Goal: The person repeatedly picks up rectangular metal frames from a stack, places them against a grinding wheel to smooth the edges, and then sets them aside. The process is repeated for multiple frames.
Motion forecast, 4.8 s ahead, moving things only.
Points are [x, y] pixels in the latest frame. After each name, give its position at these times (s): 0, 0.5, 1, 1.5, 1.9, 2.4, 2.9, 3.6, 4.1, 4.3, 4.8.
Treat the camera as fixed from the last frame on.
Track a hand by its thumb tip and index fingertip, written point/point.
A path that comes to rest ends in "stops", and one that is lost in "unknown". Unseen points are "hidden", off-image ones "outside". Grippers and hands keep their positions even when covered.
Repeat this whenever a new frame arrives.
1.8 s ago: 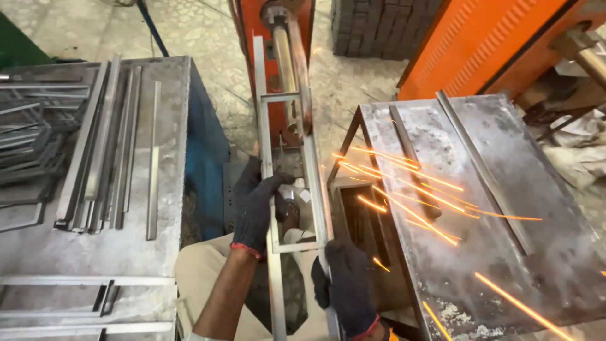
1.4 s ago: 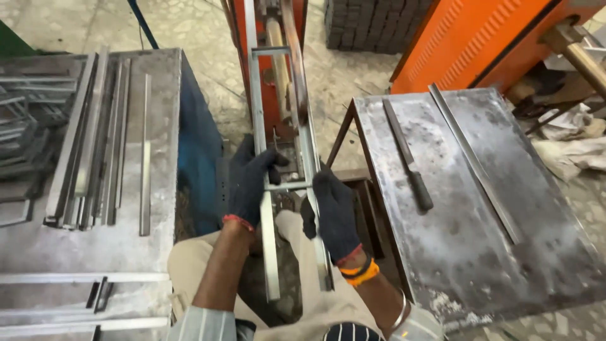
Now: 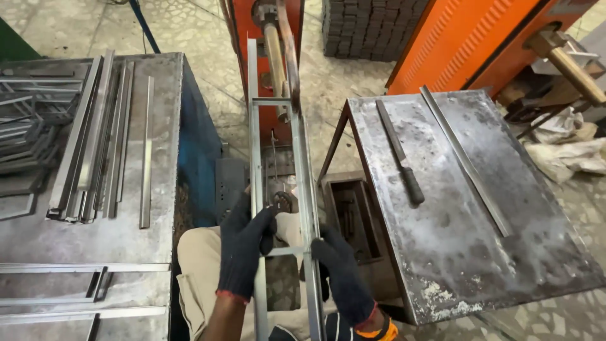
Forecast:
ladder-shaped metal frame: [280, 182] [280, 189] [279, 188] [228, 188] [53, 234] outside outside stops
flat metal jig plate with rod: [309, 194] [308, 198] [306, 200] [267, 183] [207, 265] [181, 238] [247, 197] [250, 216] [226, 201] [230, 178] [247, 149]
long metal channel strip: [148, 152] [148, 152] [148, 152] [148, 152] [148, 152] [148, 152] [148, 152] [160, 183] [185, 157] [185, 118] [234, 155]
left hand: [268, 209]/[259, 183] [268, 217]/[263, 192] [265, 225]/[259, 196] [233, 210]/[225, 192] [111, 234]/[108, 239] outside [172, 215]/[138, 197] [194, 231]/[195, 217] [197, 184]/[208, 183] [227, 203]/[220, 197] [222, 196]/[243, 205]
right hand: [317, 245]/[311, 241] [314, 256]/[308, 242] [310, 263]/[304, 240] [262, 214]/[279, 223] [230, 280]/[248, 282] [209, 259]/[201, 268] [246, 223]/[245, 207] [250, 238]/[244, 223] [233, 220]/[248, 218] [236, 198]/[248, 190] [249, 171]/[257, 158]

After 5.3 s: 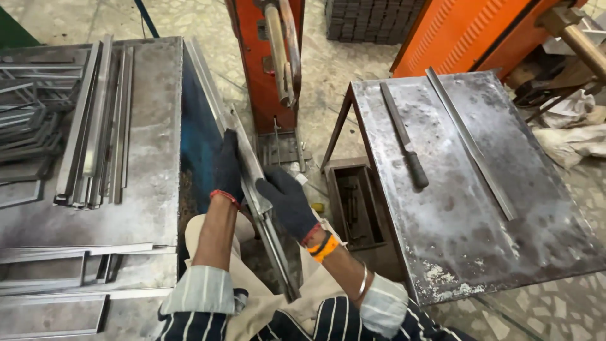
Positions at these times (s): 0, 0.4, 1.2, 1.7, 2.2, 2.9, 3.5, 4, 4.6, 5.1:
flat metal jig plate with rod: [249, 161] [244, 165] [223, 194] [232, 181] [239, 172] [240, 169] [276, 162] [312, 153] [317, 170] [302, 122]
long metal channel strip: [241, 166] [237, 171] [203, 196] [221, 187] [231, 179] [229, 168] [265, 174] [306, 149] [309, 158] [295, 110]
rectangular metal frame with rail: [43, 266] [43, 266] [35, 260] [40, 253] [155, 178] [205, 165] [226, 166] [280, 137] [279, 137] [258, 80]
left hand: [229, 132]/[242, 134] [220, 131]/[237, 139] [104, 254]/[102, 241] [91, 231]/[99, 220] [123, 118]/[109, 107] [169, 115]/[165, 102] [232, 185]/[209, 153] [271, 155]/[255, 114] [276, 168]/[268, 141] [263, 115]/[267, 114]
right hand: [260, 183]/[259, 179] [272, 184]/[263, 205] [251, 206]/[231, 234] [258, 201]/[249, 217] [263, 196]/[244, 220] [264, 195]/[246, 211] [293, 217]/[281, 221] [324, 185]/[314, 206] [326, 207]/[314, 237] [308, 153]/[301, 162]

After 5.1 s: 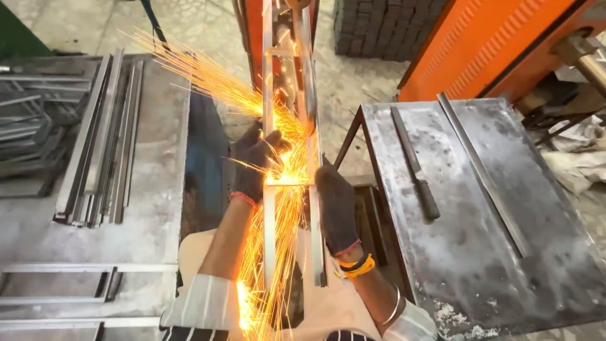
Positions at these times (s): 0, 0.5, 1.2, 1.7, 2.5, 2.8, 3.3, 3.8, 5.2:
flat metal jig plate with rod: [316, 142] [320, 98] [321, 124] [321, 190] [321, 193] [317, 185] [272, 173] [235, 218] [218, 219]
long metal channel strip: [312, 133] [316, 88] [319, 114] [319, 192] [318, 193] [315, 189] [271, 171] [183, 165] outside
rectangular metal frame with rail: [288, 120] [294, 70] [297, 98] [295, 178] [293, 183] [292, 174] [242, 163] [157, 169] outside
left hand: [278, 134]/[281, 133] [283, 81]/[285, 82] [284, 111]/[286, 110] [278, 194]/[280, 191] [276, 198]/[278, 192] [275, 192]/[275, 192] [238, 179]/[234, 168] [171, 180]/[164, 178] [111, 286]/[107, 288]
right hand: [321, 173]/[313, 182] [325, 108]/[320, 125] [327, 147]/[321, 138] [317, 243]/[310, 224] [319, 247]/[310, 229] [317, 236]/[311, 223] [265, 190]/[283, 214] [246, 246]/[269, 250] [223, 250]/[214, 232]

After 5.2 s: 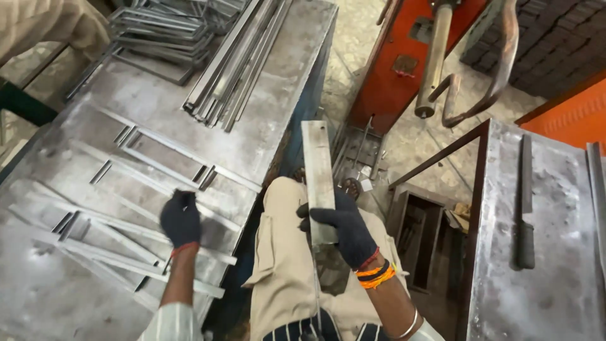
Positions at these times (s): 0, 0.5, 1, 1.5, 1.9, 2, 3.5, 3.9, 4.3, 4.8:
flat metal jig plate with rod: [319, 182] [349, 191] [347, 194] [352, 202] [354, 203] [353, 202] [369, 133] [385, 140] [343, 164] [279, 175]
long metal channel strip: [249, 68] [249, 68] [256, 92] [262, 72] [268, 89] [267, 93] [350, 68] [361, 145] [323, 164] [275, 183]
thin metal strip: hidden [254, 55] [258, 91] [264, 71] [270, 89] [272, 91] [272, 97] stops
left hand: [192, 194]/[188, 195] [220, 123]/[216, 117] [233, 166]/[225, 147] [241, 136]/[239, 125] [250, 154]/[242, 144] [251, 157]/[248, 154] [344, 189]/[349, 179] [323, 157]/[338, 156] [318, 130]/[332, 133] [249, 138]/[269, 142]
right hand: [314, 212]/[308, 191] [342, 206]/[343, 195] [341, 208]/[341, 191] [345, 220]/[343, 203] [347, 220]/[345, 207] [346, 219]/[345, 203] [364, 167]/[379, 161] [379, 174]/[390, 162] [343, 188]/[352, 188] [307, 203]/[283, 219]

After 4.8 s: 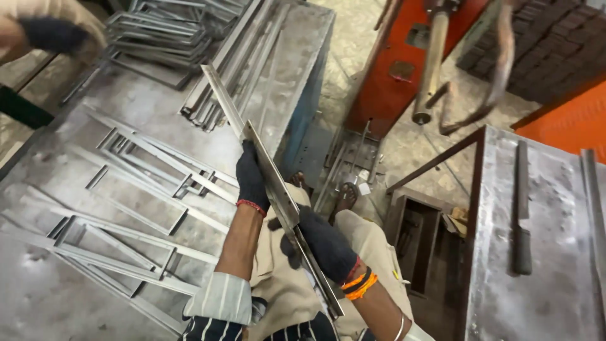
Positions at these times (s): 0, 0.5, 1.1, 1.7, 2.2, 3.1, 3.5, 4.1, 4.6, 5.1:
flat metal jig plate with rod: [272, 180] [295, 183] [323, 174] [336, 183] [362, 178] [438, 212] [440, 193] [452, 175] [443, 156] [451, 153]
long metal channel strip: [270, 188] [297, 198] [318, 187] [329, 187] [355, 186] [433, 210] [436, 191] [448, 173] [437, 153] [442, 151]
rectangular metal frame with rail: [151, 163] [161, 166] [169, 123] [305, 157] [341, 170] [465, 205] [470, 177] [497, 151] [496, 132] [504, 131]
left hand: [244, 142]/[265, 147] [187, 167]/[193, 159] [177, 108]/[176, 107] [287, 101]/[282, 74] [316, 112]/[315, 87] [406, 189]/[408, 153] [406, 170]/[406, 132] [418, 146]/[423, 136] [411, 124]/[407, 84] [411, 122]/[414, 82]
right hand: [299, 208]/[276, 224] [316, 214]/[299, 233] [341, 215]/[320, 229] [346, 229]/[330, 230] [370, 226]/[360, 240] [424, 263]/[407, 274] [428, 245]/[408, 256] [443, 218]/[435, 195] [432, 189]/[431, 169] [437, 183]/[440, 164]

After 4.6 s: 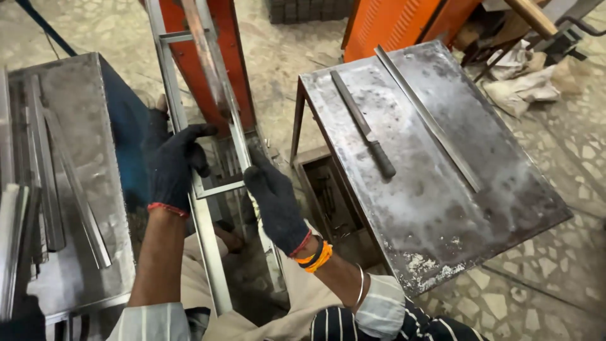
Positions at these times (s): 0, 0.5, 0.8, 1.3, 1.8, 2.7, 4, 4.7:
flat metal jig plate with rod: [241, 137] [242, 132] [242, 133] [240, 133] [235, 104] [241, 116] [255, 202] [204, 187]
long metal channel strip: [237, 137] [240, 132] [240, 133] [239, 129] [233, 99] [234, 93] [252, 191] [197, 196]
rectangular metal frame with rail: [204, 116] [209, 109] [207, 108] [206, 106] [200, 77] [204, 70] [223, 188] [168, 192]
left hand: [193, 129]/[165, 95] [197, 125]/[173, 87] [199, 126]/[176, 85] [199, 121]/[198, 120] [192, 114]/[197, 115] [190, 103]/[196, 98] [211, 238]/[201, 211] [171, 239]/[168, 221]
right hand: [248, 173]/[246, 152] [247, 166]/[247, 143] [246, 168]/[249, 143] [243, 162]/[244, 141] [232, 128]/[238, 112] [257, 109]/[233, 115] [257, 262]/[255, 231] [203, 223]/[228, 230]

